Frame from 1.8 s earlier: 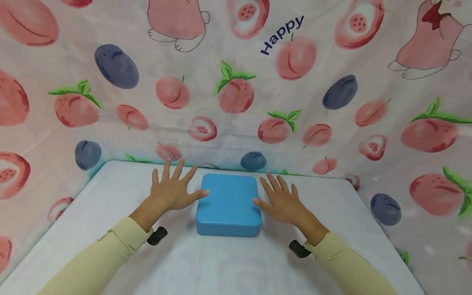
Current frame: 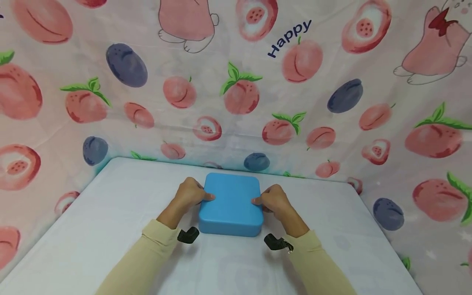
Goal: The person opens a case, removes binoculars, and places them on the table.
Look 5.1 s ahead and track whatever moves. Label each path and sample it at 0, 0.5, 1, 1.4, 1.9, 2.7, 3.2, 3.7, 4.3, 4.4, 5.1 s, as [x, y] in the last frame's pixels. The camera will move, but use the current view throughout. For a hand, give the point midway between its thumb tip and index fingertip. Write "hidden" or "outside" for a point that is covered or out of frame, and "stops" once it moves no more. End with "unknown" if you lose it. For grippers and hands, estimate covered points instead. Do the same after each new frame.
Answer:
blue square case lid: [232, 198] [232, 199] [233, 197] [232, 194] [229, 190] [206, 187] [193, 185] [180, 186] [168, 184] [166, 184] [156, 185]
left hand: [209, 194] [210, 193] [211, 192] [210, 186] [206, 177] [183, 175] [172, 174] [158, 174] [145, 172] [143, 172] [134, 174]
right hand: [258, 200] [259, 195] [258, 196] [260, 186] [258, 181] [238, 178] [226, 176] [214, 176] [203, 174] [200, 174] [191, 174]

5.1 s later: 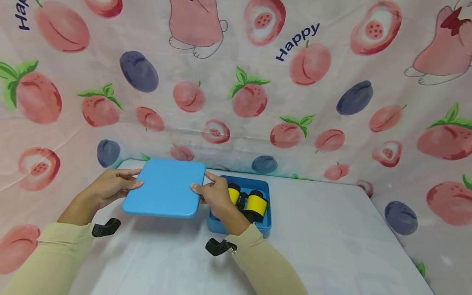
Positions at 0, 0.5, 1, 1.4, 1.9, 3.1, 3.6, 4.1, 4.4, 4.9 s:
blue square case lid: [166, 187] [162, 190] [159, 193] [157, 195] [154, 197] [152, 204] [151, 206] stops
left hand: [145, 175] [140, 178] [138, 181] [136, 184] [134, 186] [134, 193] stops
right hand: [200, 176] [195, 179] [192, 182] [190, 184] [188, 187] [185, 195] [185, 196] stops

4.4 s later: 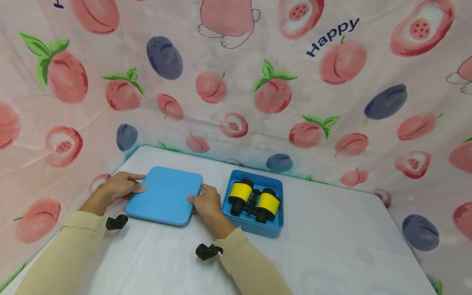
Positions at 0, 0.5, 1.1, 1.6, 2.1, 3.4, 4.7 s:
left hand: [148, 182] [148, 182] [145, 179] [160, 170] [199, 171] [232, 184] [233, 183]
right hand: [198, 189] [198, 191] [199, 191] [201, 177] [231, 175] [249, 201] [252, 194]

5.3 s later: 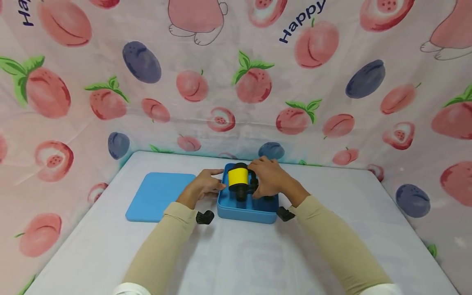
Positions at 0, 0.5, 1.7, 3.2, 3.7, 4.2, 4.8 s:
yellow and black binoculars: [253, 181] [260, 177] [282, 178] [309, 173] [317, 173] [324, 175] [324, 177]
right hand: [249, 181] [257, 177] [279, 179] [306, 174] [313, 174] [320, 175] [321, 178]

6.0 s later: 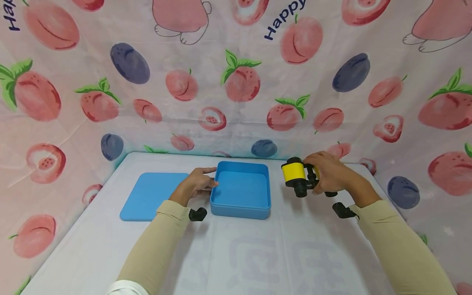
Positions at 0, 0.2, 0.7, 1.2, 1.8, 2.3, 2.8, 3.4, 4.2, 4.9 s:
yellow and black binoculars: [310, 176] [310, 178] [309, 180] [308, 183] [307, 184] [306, 186] [304, 189] [304, 191] [303, 191] [300, 192]
right hand: [308, 177] [307, 179] [306, 182] [305, 185] [305, 185] [304, 187] [302, 189] [302, 191] [300, 193] [297, 193]

